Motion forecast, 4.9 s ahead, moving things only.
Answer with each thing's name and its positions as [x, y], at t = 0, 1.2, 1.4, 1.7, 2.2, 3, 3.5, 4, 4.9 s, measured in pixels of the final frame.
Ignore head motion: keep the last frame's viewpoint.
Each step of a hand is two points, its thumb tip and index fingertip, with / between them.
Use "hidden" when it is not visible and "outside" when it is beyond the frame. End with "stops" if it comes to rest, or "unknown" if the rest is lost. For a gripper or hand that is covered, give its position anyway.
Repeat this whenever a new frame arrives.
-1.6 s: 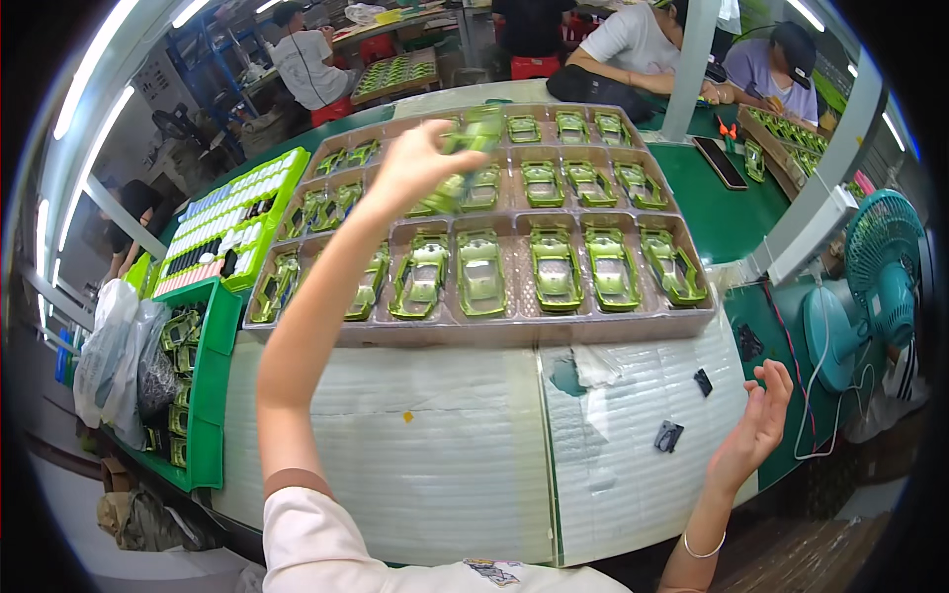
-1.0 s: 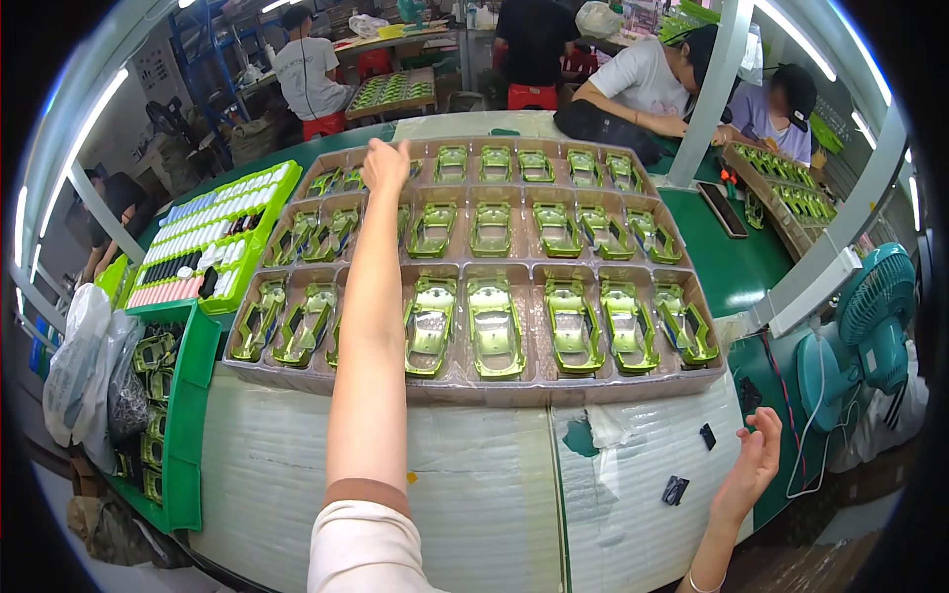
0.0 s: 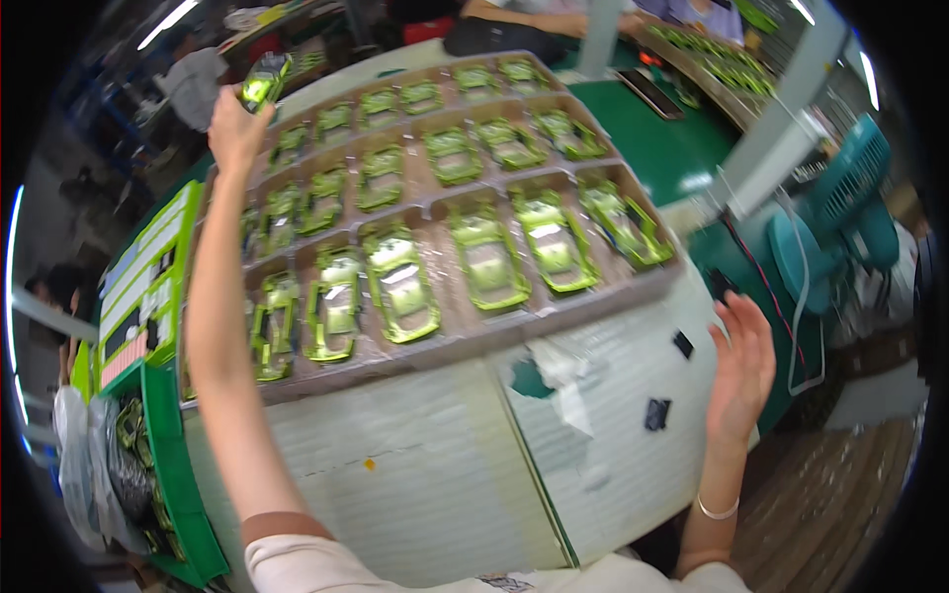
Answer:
green toy car body shell: [264, 83] [781, 329] [775, 346] [743, 403] [739, 410] [731, 372] [713, 378] [709, 378] [685, 354]
small black plastic door panel: [682, 344] [645, 321] [691, 297] [734, 429] [728, 433] [731, 342] [713, 343] hidden hidden
left hand: [268, 103]/[240, 91] [631, 324]/[642, 304] [682, 300]/[682, 287] [715, 422]/[727, 409] [693, 437]/[728, 421] [706, 344]/[715, 336] [694, 343]/[691, 338] [700, 349]/[722, 331] [685, 321]/[693, 301]
right hand: [756, 335]/[743, 297] [789, 348]/[808, 310] [755, 383]/[804, 310] [726, 452]/[786, 397] [722, 457]/[786, 400] [690, 418]/[739, 331] [661, 412]/[727, 344] [661, 414]/[726, 349] [644, 410]/[737, 327]

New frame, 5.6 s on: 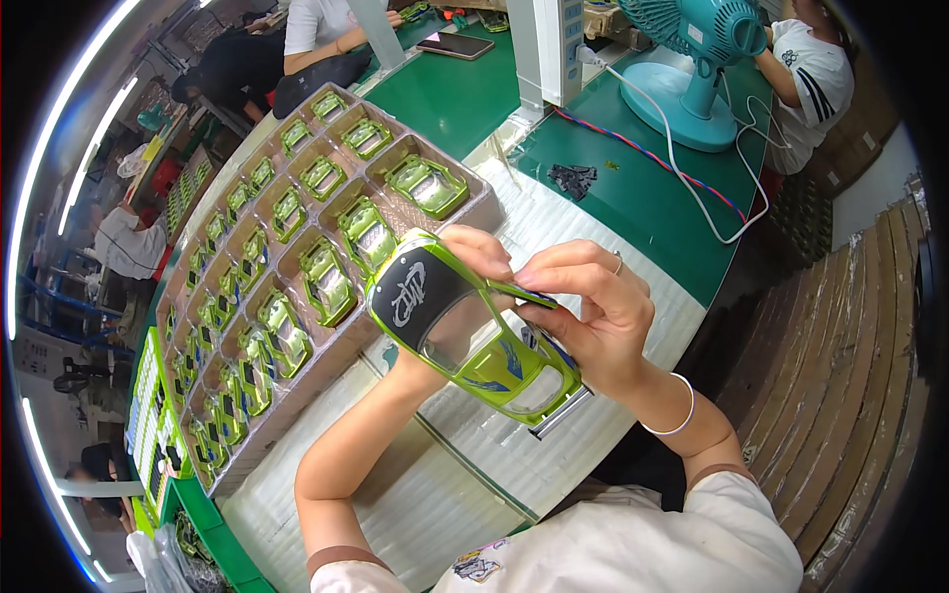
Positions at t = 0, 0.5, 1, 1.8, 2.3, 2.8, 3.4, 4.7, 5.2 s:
green toy car body shell: [472, 329] [481, 339] [475, 329] [471, 319] [487, 292] [464, 316] [458, 339] [719, 201] [703, 192]
left hand: [515, 303]/[495, 275] [524, 307]/[512, 285] [518, 305]/[511, 278] [518, 295]/[520, 272] [508, 259]/[506, 242] [480, 275]/[487, 251] [505, 307]/[502, 280] [587, 196]/[580, 183] [580, 206]/[572, 188]
right hand: [517, 306]/[526, 279] [527, 313]/[536, 290] [522, 302]/[531, 276] [515, 296]/[524, 285] [525, 263]/[535, 254] [513, 272]/[507, 253] [502, 293]/[504, 272] [714, 201]/[734, 171] [692, 195]/[718, 163]

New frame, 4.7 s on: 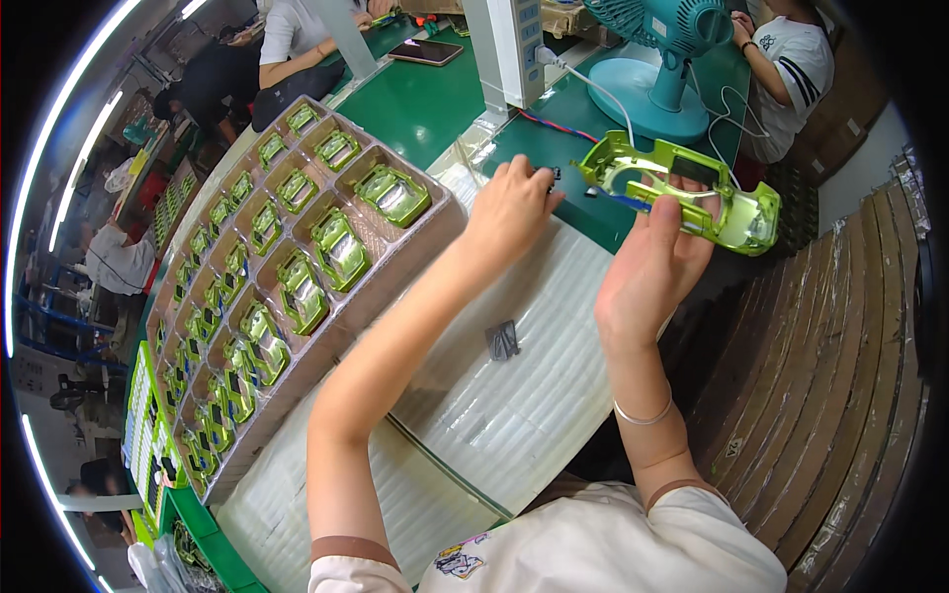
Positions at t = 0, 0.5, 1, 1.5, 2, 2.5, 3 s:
green toy car body shell: [676, 193] [659, 185] [580, 208] [525, 294] [489, 332] [495, 314] [626, 180]
small black plastic door panel: hidden hidden [485, 282] [351, 245] [493, 364] [465, 326] [511, 246]
left hand: [552, 196]/[545, 183] [545, 206]/[537, 188] [475, 287]/[476, 270] [358, 252]/[360, 230] [450, 379]/[474, 351] [442, 328]/[446, 306] [496, 250]/[502, 241]
right hand: [669, 193]/[694, 161] [645, 188]/[676, 154] [535, 268]/[604, 133] [505, 362]/[540, 258] [484, 362]/[489, 308] [471, 359]/[493, 267] [591, 193]/[627, 151]

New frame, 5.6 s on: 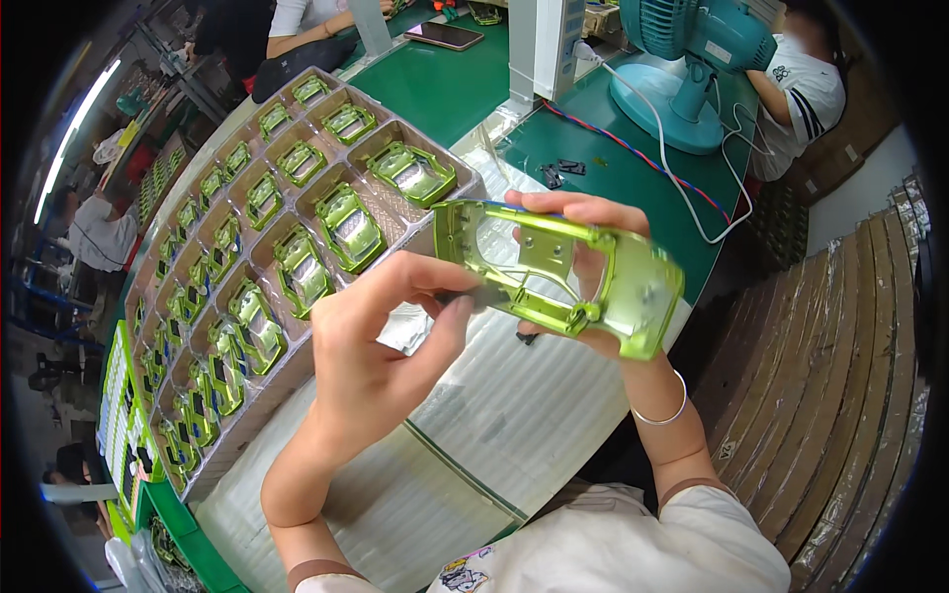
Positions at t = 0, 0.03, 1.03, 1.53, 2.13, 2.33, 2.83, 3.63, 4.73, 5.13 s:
green toy car body shell: [556, 271] [557, 266] [631, 180] [605, 184] [536, 288] [532, 293] [533, 307] [530, 308] [541, 342] [538, 341]
small black plastic door panel: hidden hidden [638, 162] [615, 153] hidden hidden hidden hidden hidden hidden
small black plastic door panel: [533, 331] [533, 331] [533, 331] [527, 336] [523, 320] [524, 316] [528, 338] [533, 342] [537, 372] [544, 373]
left hand: [458, 305]/[459, 281] [453, 301]/[452, 279] [494, 304]/[501, 287] [505, 335]/[517, 321] [482, 310]/[507, 292] [488, 312]/[504, 303] [490, 345]/[503, 337] [492, 347]/[508, 334] [493, 362]/[510, 357] [507, 369]/[522, 364]
right hand: [513, 323]/[564, 203] [516, 317]/[562, 198] [637, 181]/[634, 157] [570, 223]/[606, 147] [527, 340]/[551, 243] [519, 339]/[537, 251] [520, 344]/[528, 266] [520, 353]/[529, 260] [524, 347]/[531, 287] [533, 353]/[539, 289]

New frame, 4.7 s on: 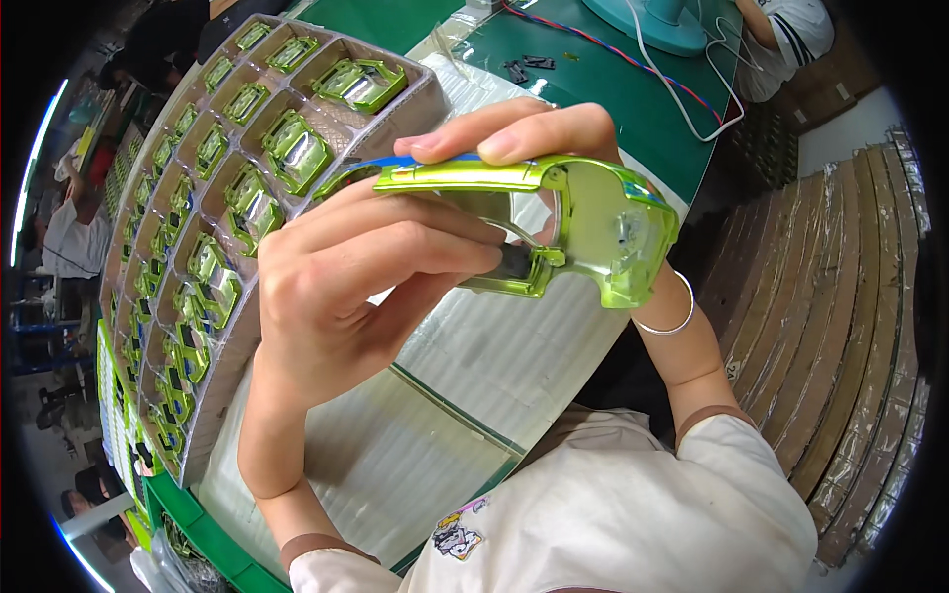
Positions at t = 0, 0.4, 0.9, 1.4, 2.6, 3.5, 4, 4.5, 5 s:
green toy car body shell: [512, 222] [508, 221] [561, 174] [544, 142] [554, 221] [593, 147] [597, 150] [603, 150] [602, 163]
left hand: [458, 263]/[475, 249] [476, 269]/[491, 256] [476, 285]/[510, 255] [532, 229]/[535, 219] [537, 204]/[512, 126] [544, 239]/[509, 124] [542, 238]/[513, 134] [546, 238]/[524, 129] [551, 242]/[535, 138]
right hand: [491, 234]/[489, 150] [504, 240]/[501, 151] [514, 194]/[546, 131] [541, 194]/[542, 72] [501, 147]/[536, 110] [565, 102]/[585, 99] [568, 97]/[582, 96] [574, 102]/[584, 105] [546, 112]/[563, 115]

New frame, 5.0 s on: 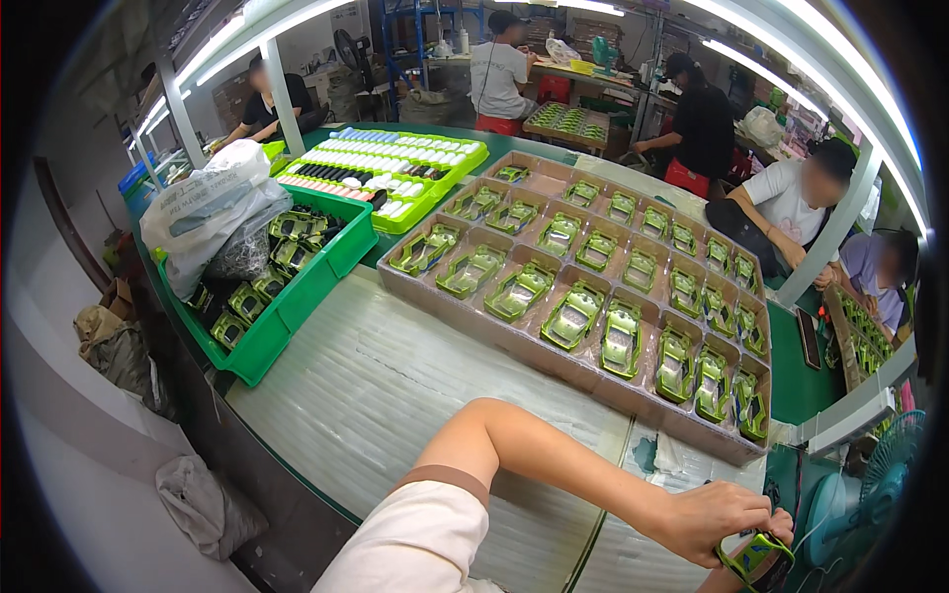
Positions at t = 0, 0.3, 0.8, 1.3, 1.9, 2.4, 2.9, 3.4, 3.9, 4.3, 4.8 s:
green toy car body shell: [755, 557] [750, 564] [746, 553] [736, 551] [737, 542] [737, 547] [747, 551] [753, 541] [745, 549] [737, 560] [736, 564]
left hand: [712, 559]/[767, 528] [712, 563]/[766, 534] [708, 556]/[763, 518] [700, 552]/[751, 514] [701, 549]/[749, 504] [704, 552]/[733, 512] [697, 553]/[741, 509] [708, 554]/[762, 502] [708, 548]/[745, 515] [697, 548]/[750, 521] [695, 549]/[745, 523]
right hand: [766, 521]/[764, 528] [759, 526]/[766, 531] [759, 543]/[758, 528] [747, 527]/[749, 523] [753, 528]/[749, 518] [754, 532]/[749, 522] [759, 544]/[756, 523] [748, 517]/[763, 513] [744, 525]/[756, 524] [727, 534]/[755, 530] [725, 532]/[752, 531]

